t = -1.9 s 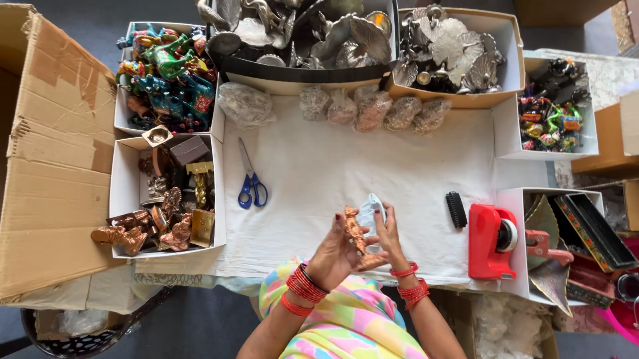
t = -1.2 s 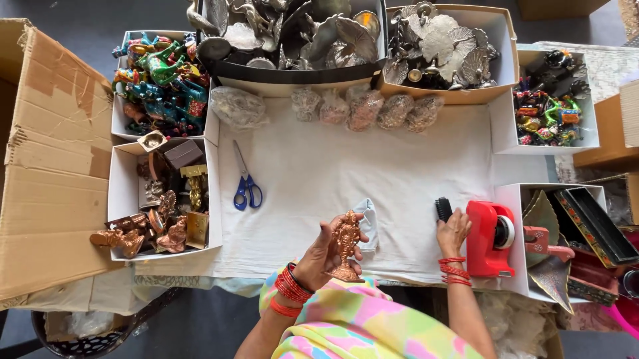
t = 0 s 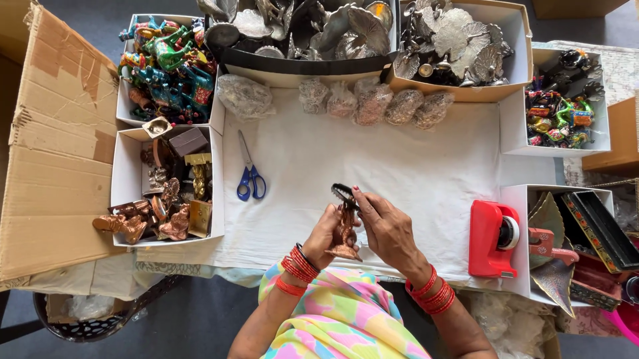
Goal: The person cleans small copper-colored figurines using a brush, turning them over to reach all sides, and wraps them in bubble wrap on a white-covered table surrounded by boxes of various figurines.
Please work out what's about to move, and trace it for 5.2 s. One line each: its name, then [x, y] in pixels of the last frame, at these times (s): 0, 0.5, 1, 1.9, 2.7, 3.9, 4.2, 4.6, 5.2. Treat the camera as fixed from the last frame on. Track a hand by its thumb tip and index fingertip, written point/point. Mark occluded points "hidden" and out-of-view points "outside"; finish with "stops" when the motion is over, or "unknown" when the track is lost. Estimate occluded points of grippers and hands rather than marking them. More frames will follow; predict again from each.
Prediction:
small copper figurine: [344, 231] [342, 219] [348, 220] [344, 226] [346, 218] [345, 206] [333, 199] [345, 183] [338, 190]
black brush: [345, 195] [357, 196] [351, 184] [386, 184] [377, 198] [442, 213] stops
light blue cloth: [369, 220] [369, 220] [369, 220] [369, 220] [369, 220] [369, 220] [382, 207] [404, 222] [404, 222]
left hand: [338, 207]/[348, 211] [333, 197]/[341, 200] [341, 197]/[346, 202] [339, 204]/[348, 209] [330, 207]/[339, 210] [325, 201]/[326, 196] [321, 202]/[312, 192] [326, 188]/[319, 174] [309, 200]/[302, 189]
right hand: [364, 212]/[357, 186] [369, 213]/[365, 187] [366, 206]/[362, 178] [394, 190]/[395, 168] [386, 205]/[383, 187] [394, 226]/[417, 214] [383, 227]/[378, 209] [460, 274]/[471, 265] [478, 303]/[486, 314]

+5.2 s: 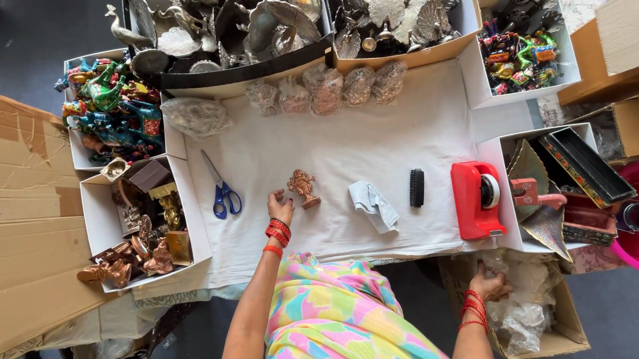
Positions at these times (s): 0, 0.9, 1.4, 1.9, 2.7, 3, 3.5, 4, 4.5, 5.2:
clear bubble wrap sheet: hidden [499, 271] hidden hidden [444, 247] [366, 212] [311, 202] [303, 184] [289, 180] [297, 227]
crumpled bubble wrap piece: hidden hidden hidden hidden hidden hidden hidden [356, 203] [356, 201] [366, 181]
left hand: [291, 199]/[282, 190] [295, 199]/[292, 190] [298, 198]/[296, 190] [302, 196]/[300, 189] [426, 288]/[452, 252] [360, 216]/[368, 207] [294, 184]/[324, 189] [279, 162]/[305, 168] [265, 157]/[273, 152] [318, 217]/[322, 200]
right hand: [481, 261]/[491, 270] [510, 282]/[520, 287] [479, 276]/[480, 262] unknown

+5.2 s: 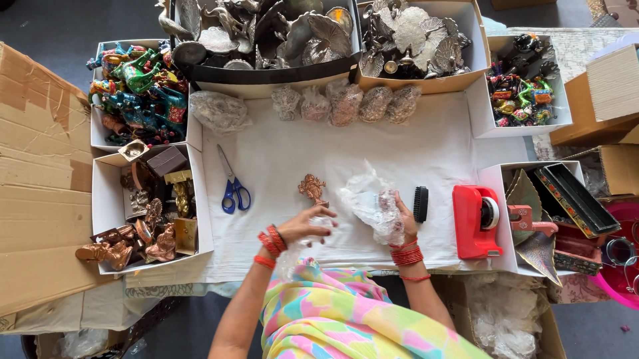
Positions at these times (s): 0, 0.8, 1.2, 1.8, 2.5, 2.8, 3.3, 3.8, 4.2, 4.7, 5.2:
clear bubble wrap sheet: [305, 237] [294, 213] [303, 209] [317, 205] [335, 192] [310, 202] [289, 192] [298, 186] [297, 191] [311, 202] [326, 195]
crumpled bubble wrap piece: [372, 201] [350, 227] [382, 233] hidden hidden hidden hidden hidden hidden hidden hidden
left hand: [326, 230]/[331, 214] [296, 184]/[320, 181] [295, 186]/[321, 203] [324, 203]/[303, 184] [330, 202]/[317, 175] [335, 209]/[338, 180] [320, 207]/[321, 183] [318, 212]/[323, 209] [318, 215]/[324, 199] [314, 209]/[309, 197] [285, 194]/[288, 182]
right hand: [399, 194]/[385, 190] [353, 242]/[357, 212] [390, 242]/[388, 220] [494, 289]/[494, 298] [437, 275]/[443, 272] [351, 226]/[373, 199] [353, 202]/[353, 188] [340, 210]/[332, 189] [341, 211]/[334, 193] [347, 207]/[345, 205] [380, 193]/[381, 186]

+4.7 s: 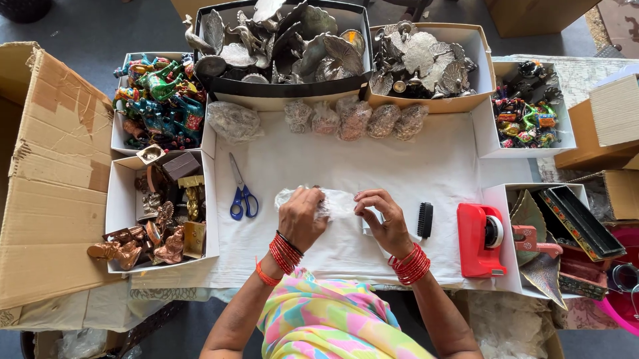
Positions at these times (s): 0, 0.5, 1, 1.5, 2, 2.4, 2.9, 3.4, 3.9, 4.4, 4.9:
clear bubble wrap sheet: [324, 203] [339, 198] [332, 197] [342, 201] [317, 189] [331, 202] [329, 196] [326, 195] [322, 196] [325, 196] [329, 197]
left hand: [327, 211]/[323, 199] [300, 195]/[303, 184] [320, 212]/[324, 192] [318, 222]/[327, 198] [344, 225]/[333, 207] [333, 213]/[327, 213] [319, 208]/[314, 206] [314, 204]/[307, 199] [308, 204]/[298, 194] [332, 210]/[320, 199] [333, 203]/[331, 194]
right hand: [359, 210]/[358, 207] [392, 198]/[393, 191] [344, 212]/[361, 185] [367, 188]/[370, 181] [361, 183]/[363, 178] [360, 185]/[358, 179] [365, 195]/[366, 176] [347, 203]/[350, 202] [345, 207]/[350, 195] [343, 205]/[346, 198] [347, 206]/[347, 202]

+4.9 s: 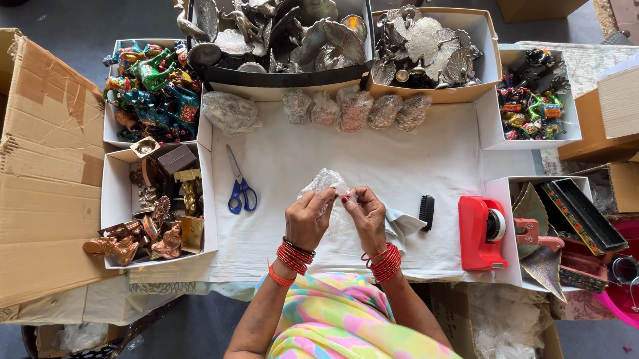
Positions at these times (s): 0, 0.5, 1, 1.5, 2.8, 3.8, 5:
clear bubble wrap sheet: [329, 191] [329, 197] [329, 197] [324, 199] [346, 200] [333, 205] [310, 197]
left hand: [333, 198]/[331, 189] [322, 192]/[317, 190] [322, 195]/[315, 191] [305, 192]/[298, 190] [362, 220]/[353, 189] [368, 222]/[359, 218] [333, 205]/[327, 207]
right hand: [347, 200]/[347, 196] [351, 200]/[349, 198] [355, 199]/[352, 194] [376, 203]/[377, 196] [388, 226]/[388, 205] [385, 229]/[385, 225] [425, 267]/[430, 255]

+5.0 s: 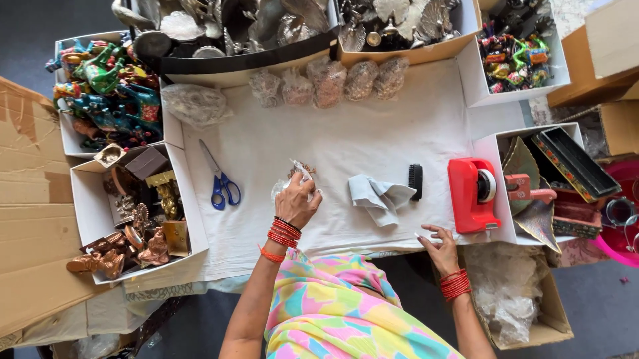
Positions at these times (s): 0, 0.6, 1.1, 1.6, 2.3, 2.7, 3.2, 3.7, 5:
clear bubble wrap sheet: [292, 185] [296, 184] [294, 184] [295, 185] [341, 184] [307, 190] [301, 176] [290, 190] [295, 204]
left hand: [317, 191]/[310, 193] [322, 196]/[315, 198] [322, 195]/[315, 197] [323, 192]/[315, 193] [341, 203]/[342, 192] [295, 191]/[294, 161] [291, 189]/[266, 159] [276, 201]/[240, 181] [273, 191]/[266, 190]
right hand: [419, 239]/[423, 226] [419, 248]/[420, 243] [424, 256]/[420, 247] [426, 246]/[439, 243] [365, 220]/[367, 188] [349, 195]/[330, 186] [371, 175]/[374, 173] [352, 177]/[355, 176] [334, 187]/[332, 187]

